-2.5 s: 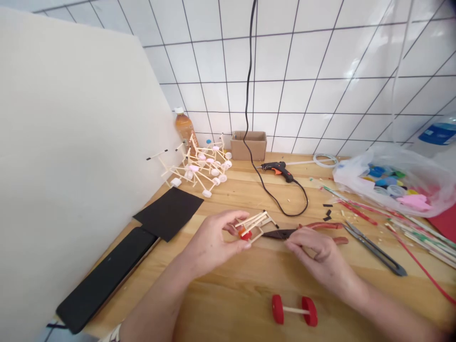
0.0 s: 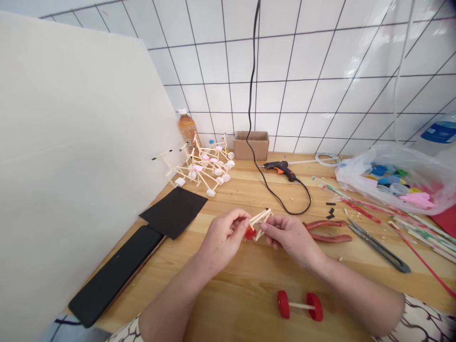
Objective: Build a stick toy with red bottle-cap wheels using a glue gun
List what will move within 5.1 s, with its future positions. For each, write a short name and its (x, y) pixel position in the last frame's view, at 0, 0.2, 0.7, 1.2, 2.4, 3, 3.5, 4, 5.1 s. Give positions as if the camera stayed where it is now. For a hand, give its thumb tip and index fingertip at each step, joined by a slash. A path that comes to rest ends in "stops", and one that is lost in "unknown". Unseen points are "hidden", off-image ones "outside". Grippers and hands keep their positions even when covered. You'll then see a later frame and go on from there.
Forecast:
left hand: (249, 221)/(253, 224) (249, 221)/(253, 223) (249, 221)/(252, 222) (255, 222)/(256, 223) (257, 223)/(260, 225) (257, 223)/(260, 224) (255, 221)/(258, 224) (256, 217)/(256, 222) (259, 221)/(258, 220)
right hand: (258, 225)/(265, 235) (258, 224)/(266, 236) (257, 222)/(265, 234) (257, 223)/(265, 233) (258, 220)/(266, 234) (258, 219)/(265, 233) (259, 220)/(264, 233) (259, 220)/(264, 234) (267, 204)/(274, 217)

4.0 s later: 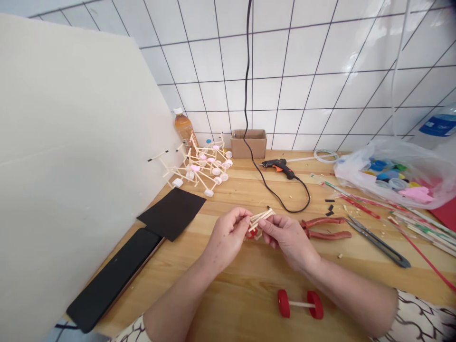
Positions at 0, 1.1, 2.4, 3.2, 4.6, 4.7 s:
right hand: (257, 219)/(263, 233) (265, 203)/(273, 215) (267, 205)/(272, 214) stops

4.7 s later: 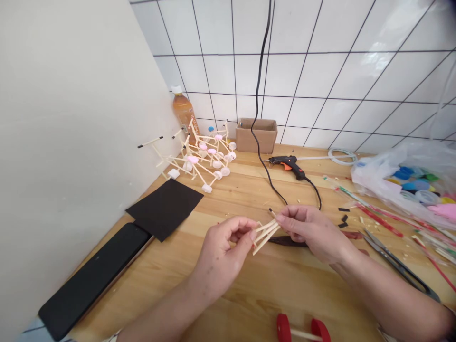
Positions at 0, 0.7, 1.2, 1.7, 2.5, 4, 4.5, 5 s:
left hand: (258, 232)/(260, 231) (256, 234)/(259, 236) (251, 233)/(257, 243) (252, 235)/(259, 244) (249, 241)/(258, 244) (255, 246)/(258, 228) (251, 245)/(251, 248) (247, 242)/(253, 249)

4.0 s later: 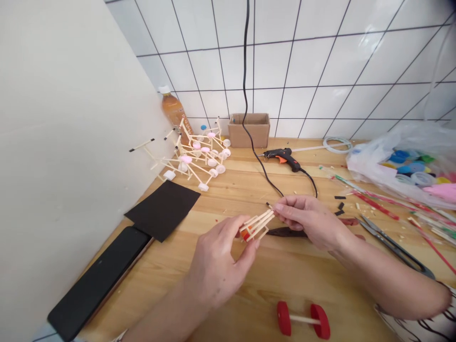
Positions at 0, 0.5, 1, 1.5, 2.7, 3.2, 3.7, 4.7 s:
left hand: (251, 239)/(253, 222) (246, 239)/(246, 242) (242, 235)/(248, 242) (243, 235)/(249, 242) (243, 235)/(246, 241) (238, 243)/(233, 246) (237, 235)/(234, 241) (243, 242)/(229, 239)
right hand: (272, 206)/(275, 215) (274, 209)/(276, 216) (272, 207)/(276, 214) (271, 206)/(274, 213) (271, 205)/(274, 213) (273, 205)/(273, 211) (281, 195)/(289, 206) (284, 225)/(292, 233)

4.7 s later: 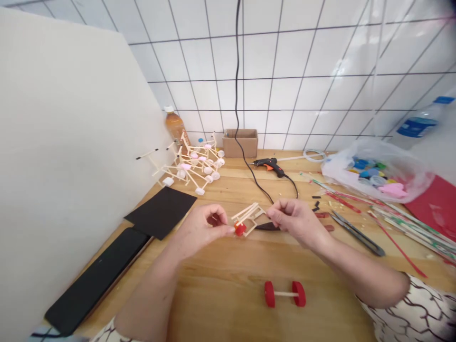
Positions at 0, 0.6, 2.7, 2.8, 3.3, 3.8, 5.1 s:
short wooden stick: hidden hidden (325, 243) (271, 252) (232, 232) (233, 225) (231, 222)
left hand: (235, 229)/(223, 228) (236, 221)/(226, 223) (228, 222)/(224, 220) (230, 229)/(227, 225) (229, 232)/(228, 229) (227, 220)/(225, 221) (228, 216)/(225, 215)
right hand: (266, 211)/(273, 220) (319, 219)/(322, 230) (344, 266)/(340, 252) (278, 259)/(272, 248) (242, 237)/(236, 234) (261, 200)/(261, 202) (250, 212)/(249, 209)

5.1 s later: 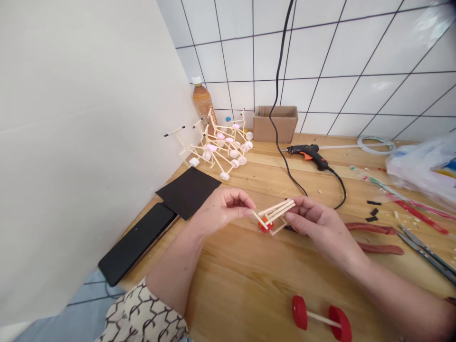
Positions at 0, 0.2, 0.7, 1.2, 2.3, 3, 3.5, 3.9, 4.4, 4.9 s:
wooden stick toy frame with red cap wheel: (275, 216) (275, 216) (275, 216) (275, 216) (275, 217) (275, 217) (274, 217) (275, 217) (280, 222) (288, 222)
short wooden stick: (260, 220) (260, 220) (261, 219) (260, 221) (259, 220) (259, 220) (260, 221) (254, 232) (302, 300) (320, 261)
left hand: (256, 213)/(253, 210) (256, 212)/(253, 209) (256, 213)/(252, 210) (256, 212)/(253, 209) (257, 212)/(254, 208) (256, 212)/(254, 209) (255, 213)/(252, 209) (248, 222)/(244, 219) (287, 279)/(280, 275) (283, 214)/(279, 211)
right hand: (285, 213)/(283, 208) (284, 213)/(283, 209) (284, 213)/(282, 210) (283, 213)/(281, 211) (282, 213)/(282, 212) (283, 213)/(282, 212) (283, 214)/(282, 211) (285, 217)/(286, 208) (301, 281)/(299, 275) (326, 258)/(323, 270)

